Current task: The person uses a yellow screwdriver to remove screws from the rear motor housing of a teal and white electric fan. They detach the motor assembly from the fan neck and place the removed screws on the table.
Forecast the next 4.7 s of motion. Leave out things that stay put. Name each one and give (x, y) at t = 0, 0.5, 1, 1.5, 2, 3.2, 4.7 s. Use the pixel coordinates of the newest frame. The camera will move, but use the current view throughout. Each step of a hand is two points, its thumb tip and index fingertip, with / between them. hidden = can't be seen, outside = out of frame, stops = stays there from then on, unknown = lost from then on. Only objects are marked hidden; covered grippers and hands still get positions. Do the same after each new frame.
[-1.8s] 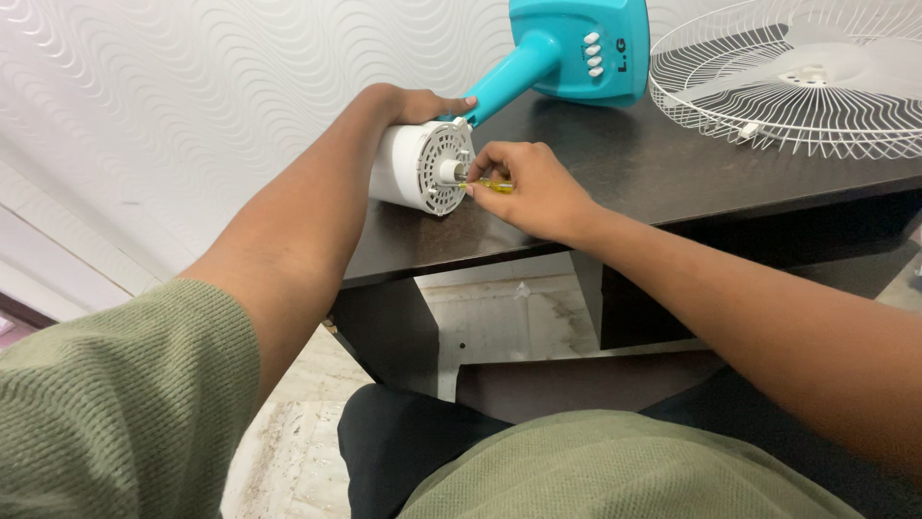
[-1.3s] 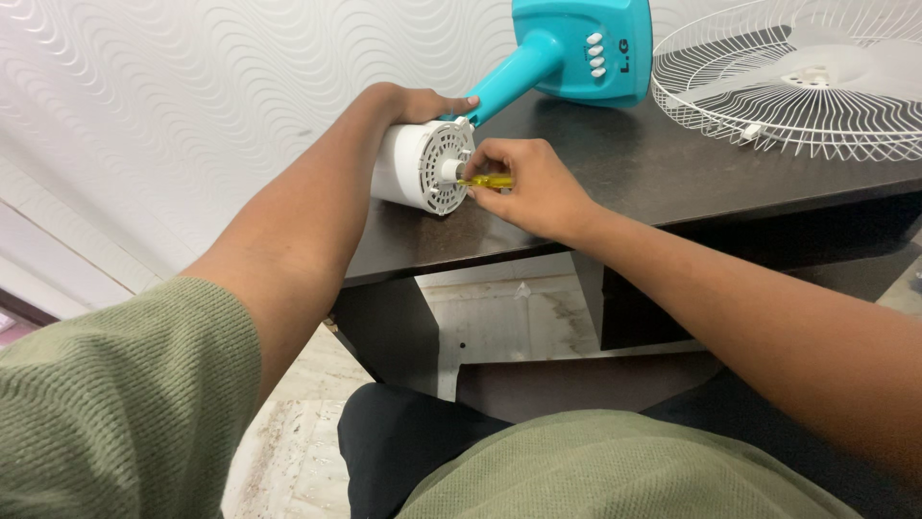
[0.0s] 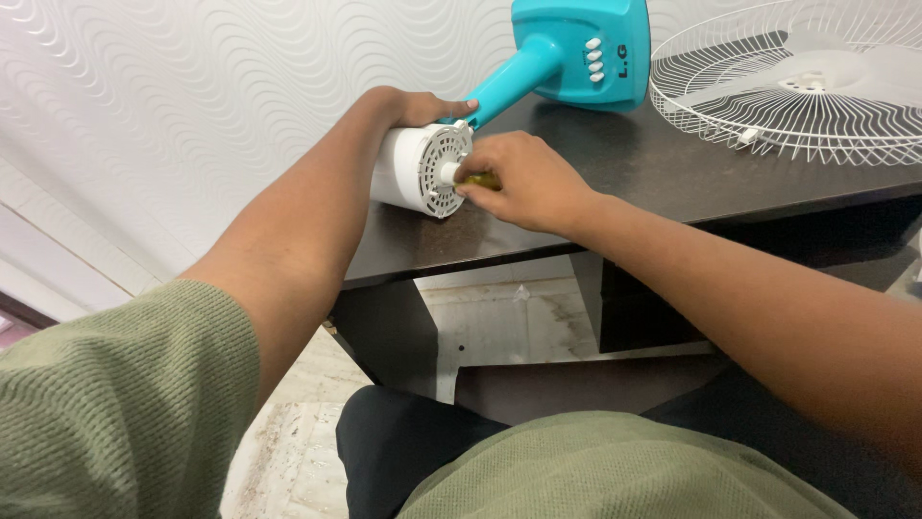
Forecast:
yellow screwdriver: (480, 180) (478, 176) (475, 173) (458, 126) (478, 128) (484, 159) (468, 185)
left hand: (477, 110)/(453, 132) (478, 111)/(454, 127) (476, 109)/(451, 125) (465, 111)/(455, 120) (475, 109)/(452, 127) (481, 114)/(452, 145) (433, 54)/(430, 67)
right hand: (457, 193)/(457, 183) (456, 192)/(456, 180) (465, 194)/(455, 182) (438, 136)/(449, 137) (457, 127)/(463, 136) (469, 155)/(478, 161) (468, 161)/(499, 197)

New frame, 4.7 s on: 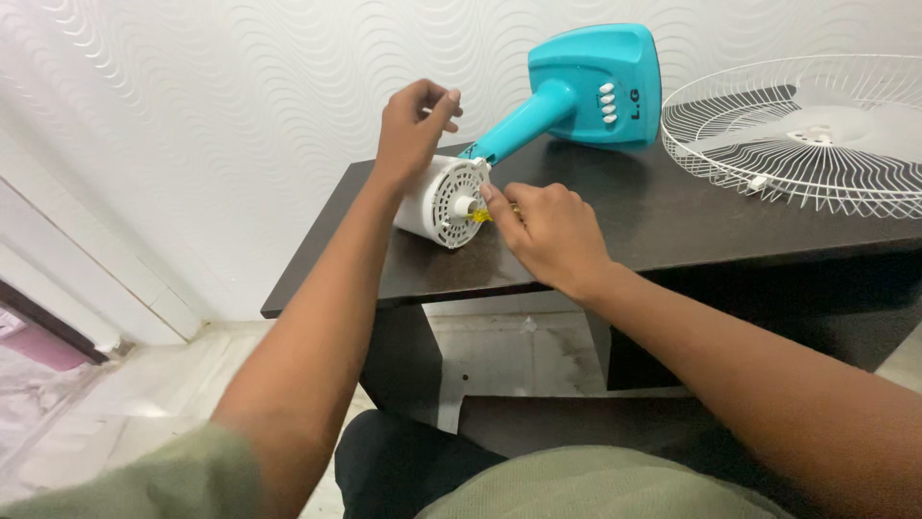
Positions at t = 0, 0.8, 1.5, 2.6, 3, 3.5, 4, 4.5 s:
yellow screwdriver: (484, 215) (502, 221) (508, 218) (504, 213) stops
left hand: (457, 93)/(453, 104) (478, 216)/(494, 229) (483, 213)/(497, 226) (480, 207)/(492, 216) (478, 202)/(491, 212) stops
right hand: (486, 193)/(513, 227) (492, 227)/(489, 211) (500, 223)/(497, 208) (504, 225)/(500, 208) (510, 220)/(497, 203) (515, 221)/(498, 205) (514, 213)/(506, 196) (513, 226)/(505, 196)

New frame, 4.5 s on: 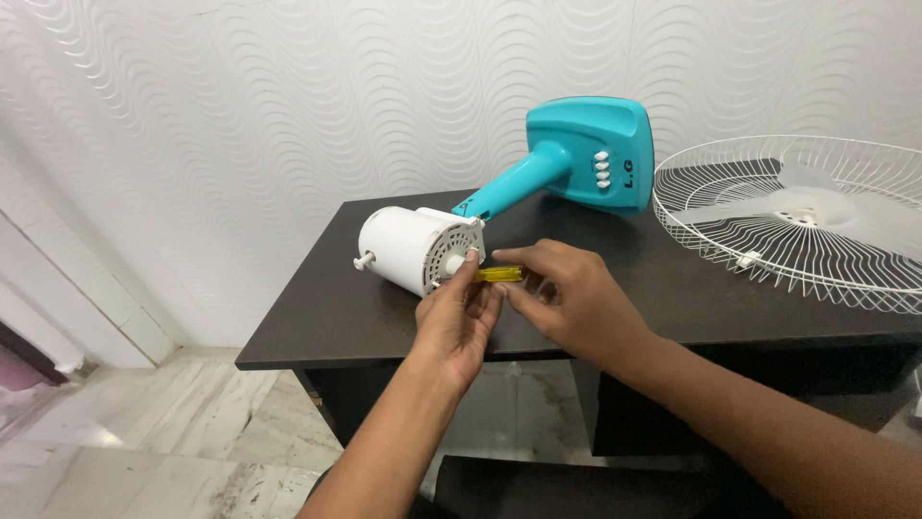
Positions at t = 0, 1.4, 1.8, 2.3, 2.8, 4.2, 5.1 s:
yellow screwdriver: (494, 274) (497, 277) (501, 270) (503, 267) (498, 268) (473, 257) (465, 270)
left hand: (472, 255)/(480, 266) (476, 266)/(486, 272) (413, 207)/(427, 227) (447, 249)/(417, 208) (445, 269)/(421, 211) (437, 247)/(408, 205) (428, 242)/(410, 208)
right hand: (505, 292)/(498, 261) (513, 282)/(508, 274) (511, 278)/(506, 261) (518, 272)/(511, 256) (518, 273)/(504, 258) (461, 281)/(465, 257) (460, 282)/(461, 266)

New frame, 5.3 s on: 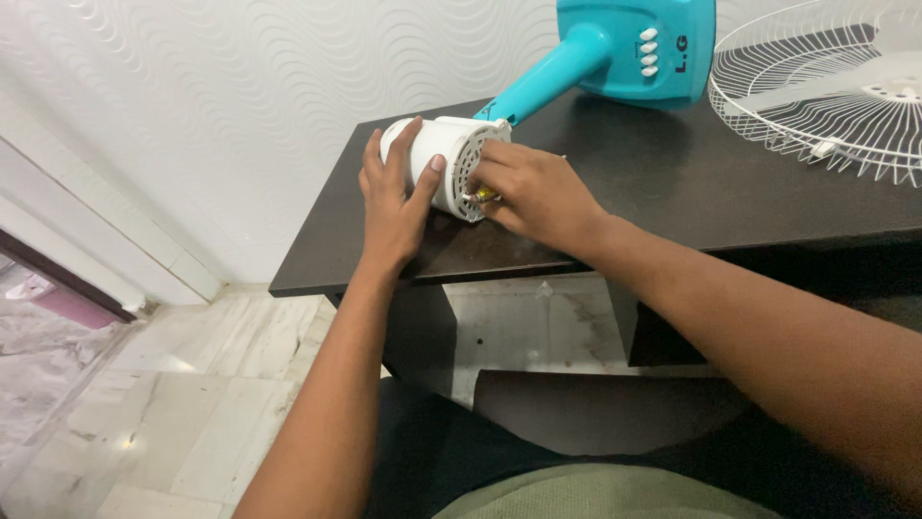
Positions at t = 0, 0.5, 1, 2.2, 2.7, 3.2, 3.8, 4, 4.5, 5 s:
yellow screwdriver: (484, 193) (486, 187) (502, 157) (512, 150) (508, 151) (487, 191) (490, 199) (489, 198) (499, 182) outside
left hand: (440, 160)/(418, 123) (440, 160)/(419, 125) (450, 170)/(417, 126) (469, 211)/(414, 124) (469, 218)/(417, 123) (475, 221)/(419, 123) (474, 223)/(420, 123) (475, 222)/(421, 122) (466, 219)/(414, 127) (502, 70)/(490, 48)
right hand: (481, 206)/(480, 185) (478, 201)/(482, 182) (488, 183)/(489, 166) (521, 116)/(515, 142) (488, 184)/(490, 160) (474, 209)/(482, 187) (481, 210)/(480, 191) (482, 209)/(486, 193) (495, 203)/(496, 177) (819, 16)/(824, 5)

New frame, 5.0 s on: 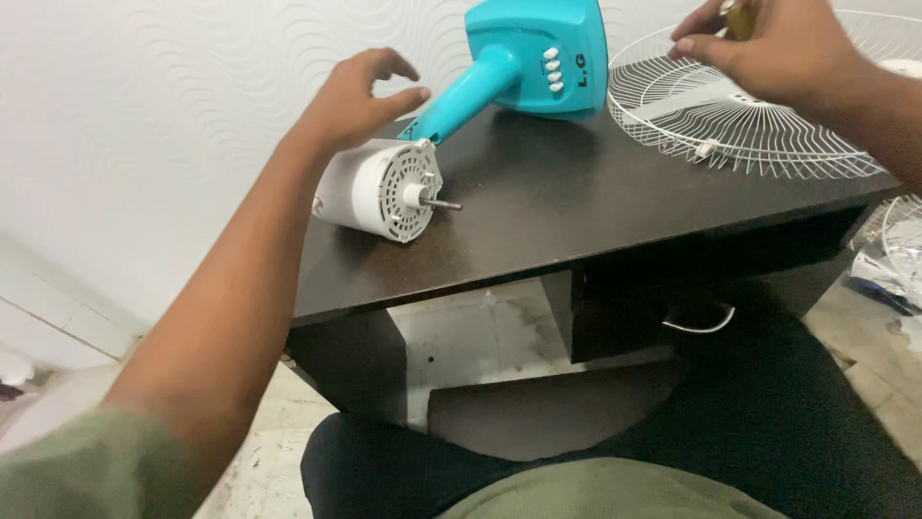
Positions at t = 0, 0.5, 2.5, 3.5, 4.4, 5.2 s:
yellow screwdriver: (738, 17) (723, 87) hidden (488, 161) (461, 173) (473, 147)
left hand: (423, 98)/(411, 78) (458, 143)/(457, 71) (452, 137)/(446, 78) (367, 117)/(367, 141) (432, 140)/(404, 119) (435, 149)/(407, 131)
right hand: (679, 50)/(682, 41) (696, 116)/(691, 110) outside/(600, 7) (447, 164)/(445, 146) (428, 185)/(432, 145) (443, 137)/(447, 130)

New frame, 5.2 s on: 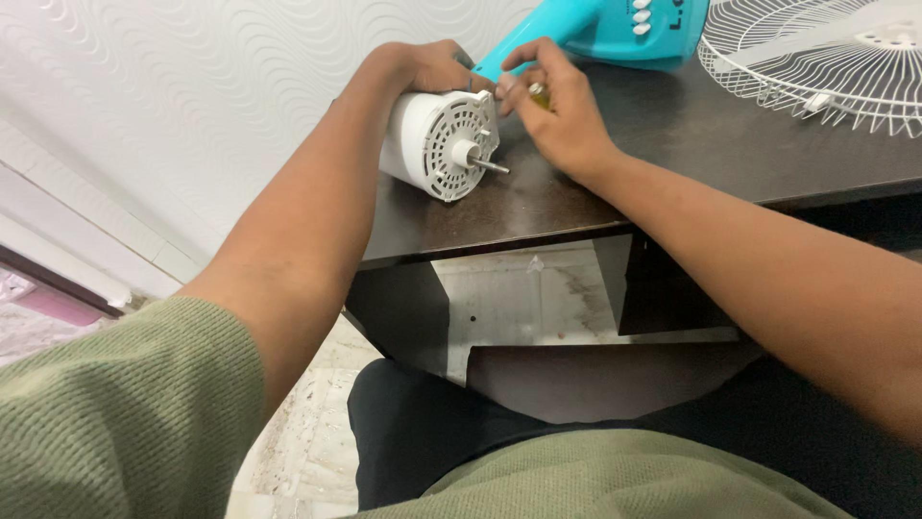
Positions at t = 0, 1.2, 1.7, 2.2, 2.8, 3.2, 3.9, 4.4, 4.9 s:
yellow screwdriver: (539, 95) (645, 46) (690, 34) (702, 50) (719, 72) (702, 96) (689, 40) (568, 66) (516, 86)
teal and white fan body: (529, 39) (475, 11) (497, 5) (542, 17) (578, 83) (563, 84) (550, 74) (524, 79) (543, 57)
left hand: (496, 99)/(465, 79) (445, 66)/(417, 21) (471, 61)/outside (494, 98)/(487, 15) (506, 155)/(486, 117) (493, 150)/(464, 113) (496, 123)/(462, 97) (494, 126)/(464, 100) (493, 132)/(465, 101)
right hand: (507, 83)/(512, 75) (624, 28)/outside (674, 35)/(682, 8) outside (684, 89)/(763, 43) (673, 109)/(729, 96) (657, 45)/(685, 107) (534, 82)/(533, 76) (499, 92)/(502, 77)

